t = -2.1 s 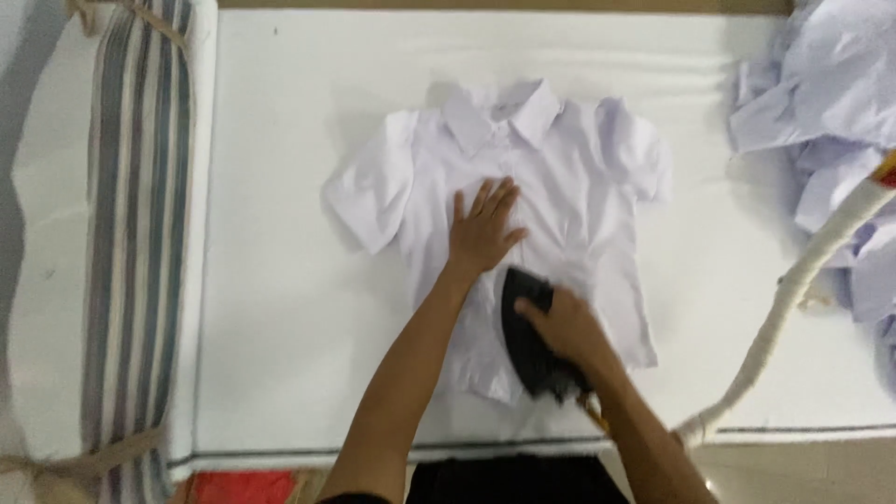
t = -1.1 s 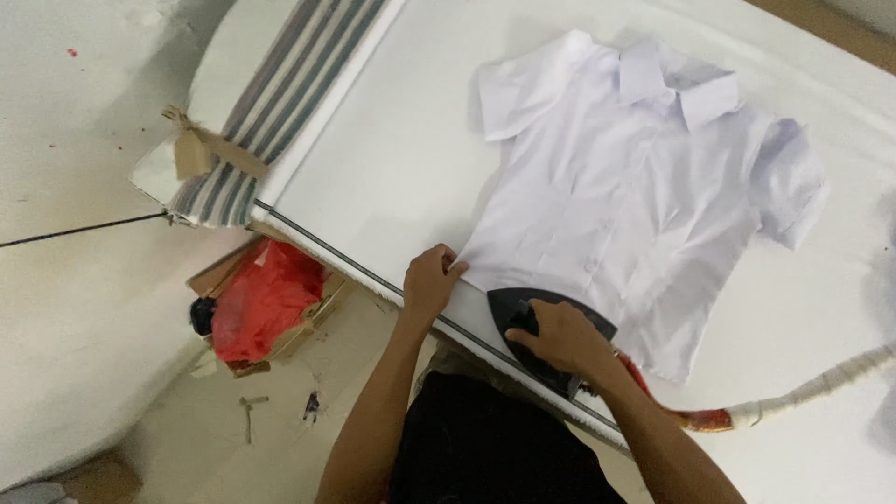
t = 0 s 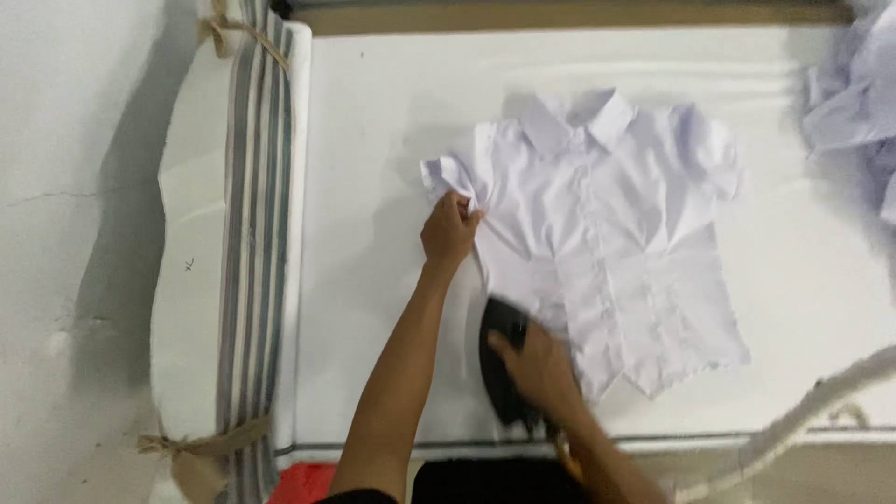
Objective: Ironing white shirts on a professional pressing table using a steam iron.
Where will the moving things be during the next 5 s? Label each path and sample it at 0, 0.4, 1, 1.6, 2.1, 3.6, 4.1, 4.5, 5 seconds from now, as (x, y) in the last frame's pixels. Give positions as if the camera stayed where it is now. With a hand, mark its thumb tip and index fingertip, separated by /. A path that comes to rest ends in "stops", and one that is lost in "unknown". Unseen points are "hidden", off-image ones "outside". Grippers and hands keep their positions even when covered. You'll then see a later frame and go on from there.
black steam iron: (515, 361) (495, 294) (541, 327) (571, 383) (614, 325) (812, 292) stops
white short-sleeved shirt: (595, 241) (594, 240) (595, 241) (595, 241) (595, 241) (550, 407) (539, 396) outside outside
left hand: (480, 212)/(466, 206) (469, 205)/(459, 210) (525, 213)/(523, 216) (567, 247)/(560, 196) (586, 238)/(580, 219) outside (511, 328)/(497, 312) outside outside
right hand: (492, 336)/(520, 319) (470, 262)/(495, 273) (523, 293)/(547, 295) (547, 357)/(573, 371) (600, 293)/(623, 301) outside (661, 438)/(666, 433) outside outside

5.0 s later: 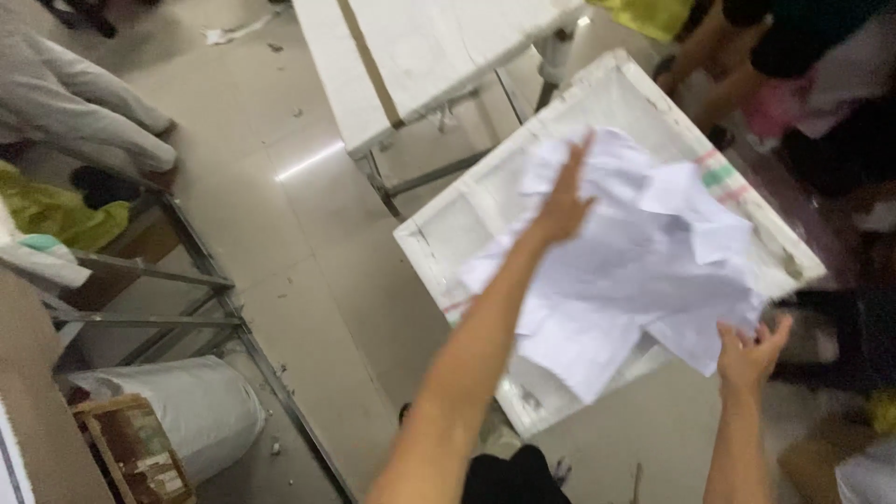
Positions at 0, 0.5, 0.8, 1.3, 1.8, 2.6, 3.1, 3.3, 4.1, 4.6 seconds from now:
white short-sleeved shirt: (630, 266) (590, 261) hidden hidden hidden hidden hidden hidden hidden hidden
left hand: (605, 194)/(587, 140) (278, 501)/(257, 467) outside outside outside outside outside outside outside outside
right hand: (723, 324)/(788, 317) (484, 385)/(485, 355) (315, 360)/(319, 342) outside outside outside outside outside outside outside

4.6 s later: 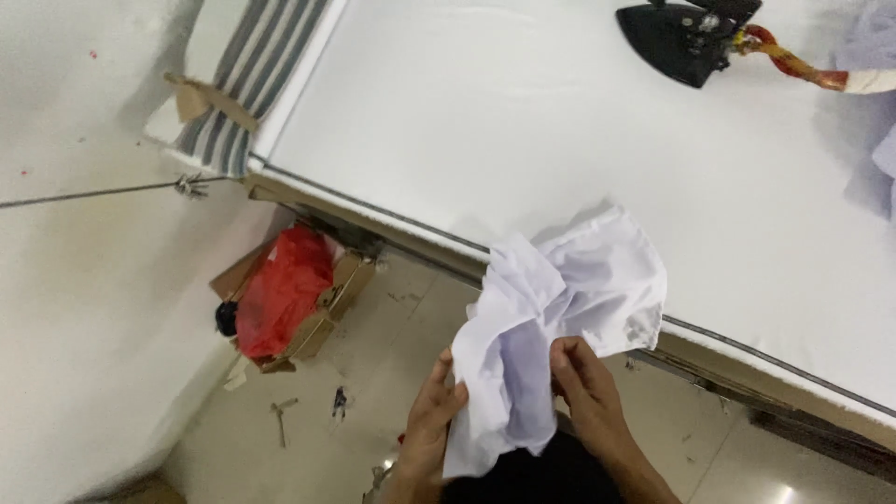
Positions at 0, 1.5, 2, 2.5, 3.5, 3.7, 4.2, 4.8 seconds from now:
black steam iron: (683, 36) (683, 36) (683, 36) (683, 36) (683, 36) (683, 36) (683, 36) (653, 94)
white short-sleeved shirt: (543, 325) (406, 332) (440, 345) (503, 209) (519, 192) (514, 202) (531, 185) (520, 178)
left hand: (468, 384)/(463, 352) (384, 350)/(404, 326) (345, 333)/(364, 357) (497, 75)/(467, 89) (541, 92)/(528, 119) (549, 96)/(533, 110) (548, 89)/(531, 101) (544, 88)/(533, 96)
right hand: (555, 352)/(548, 366) (428, 400)/(446, 380) (536, 360)/(541, 356) (651, 214)/(666, 211) (670, 174)/(674, 179) (671, 188)/(677, 205) (659, 153)/(670, 151) (663, 81)/(699, 105)

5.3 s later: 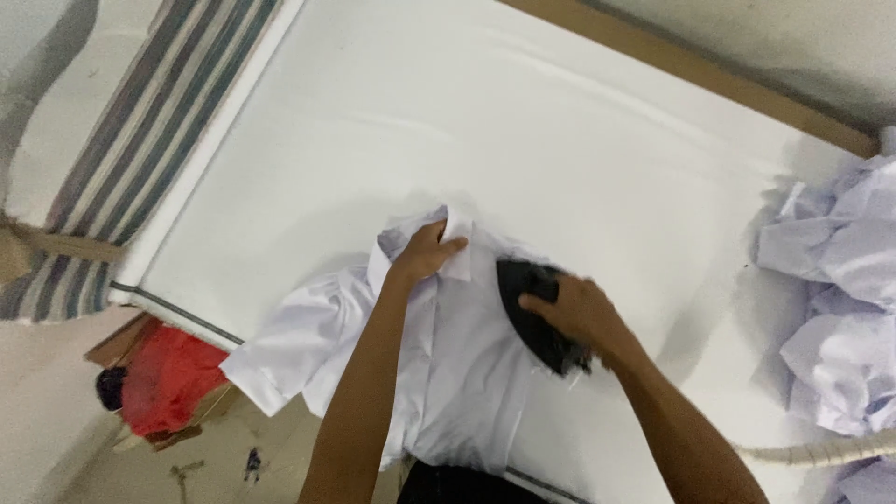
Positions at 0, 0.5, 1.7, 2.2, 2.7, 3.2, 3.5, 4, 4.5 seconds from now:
black steam iron: (543, 312) (511, 268) (673, 260) (678, 259) (678, 259) (678, 259) (678, 259) (667, 239) (518, 336)
white short-sleeved shirt: (427, 350) (432, 347) (455, 353) (465, 400) outside (567, 408) (576, 405) (587, 405) (564, 447)
left hand: (468, 238)/(461, 223) (451, 230)/(429, 197) (389, 305)/(381, 294) outside/(442, 487) outside (441, 330)/(421, 321) (457, 377)/(443, 362) (461, 381)/(438, 344) (455, 399)/(417, 341)
right hand: (519, 296)/(549, 297) (479, 246)/(514, 256) (669, 251)/(714, 231) (497, 456)/(500, 454) (782, 469)/(773, 451) (607, 308)/(627, 302) (561, 309)/(568, 321) (659, 224)/(669, 228) (492, 291)/(528, 302)

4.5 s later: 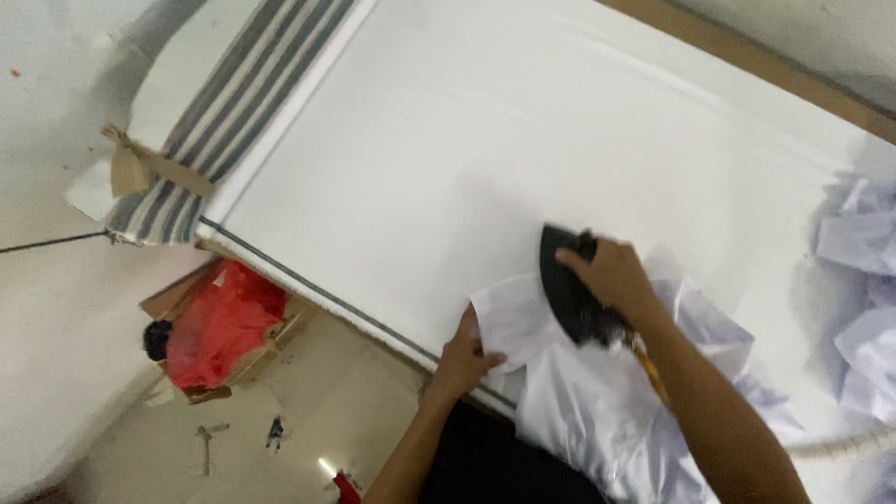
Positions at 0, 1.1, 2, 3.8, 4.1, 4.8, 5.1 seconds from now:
black steam iron: (580, 286) (482, 269) (581, 378) (612, 144) stops
white short-sleeved shirt: (616, 399) (611, 368) (636, 379) (558, 445) (516, 503) (518, 316) (517, 314)
left hand: (511, 346)/(472, 293) (494, 373)/(497, 351) (590, 272)/(579, 264) (374, 374)/(384, 362) (272, 364)/(272, 355) (365, 239)/(359, 241) (407, 335)/(398, 335)
right hand: (552, 246)/(586, 260) (450, 247)/(482, 246) (586, 332)/(604, 356) outside unknown

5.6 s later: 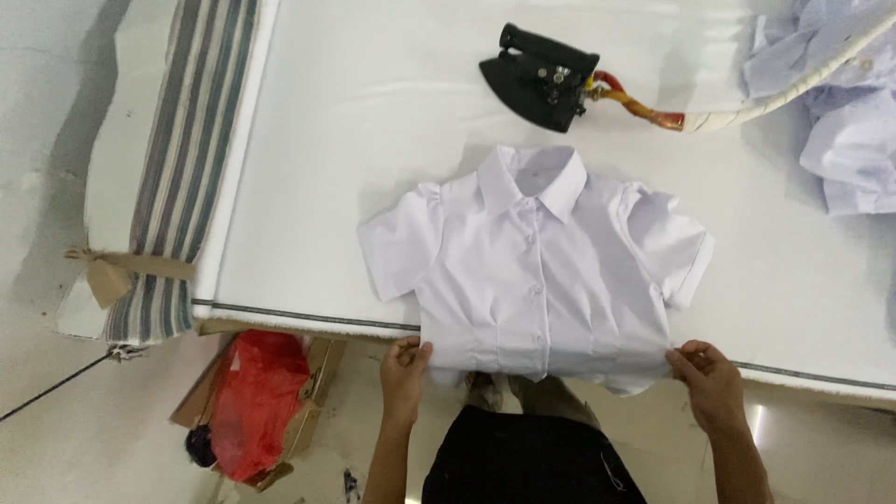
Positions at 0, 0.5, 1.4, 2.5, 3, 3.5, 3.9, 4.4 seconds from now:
black steam iron: (540, 78) (540, 78) (540, 78) (528, 86) (548, 163) (500, 162) (562, 88) (554, 267)
left hand: (430, 348)/(422, 347) (480, 226)/(493, 209) (495, 180)/(494, 177) (524, 159)/(511, 152) (516, 193)/(493, 168) (482, 198)/(469, 177) (535, 214)/(530, 189) (540, 206)/(519, 203)
right hand: (669, 359)/(679, 362) (580, 218)/(574, 194) (564, 177)/(568, 177) (516, 80)/(536, 52) (534, 148)/(567, 156) (482, 151)/(515, 152) (571, 107)/(583, 124) (532, 250)/(555, 244)

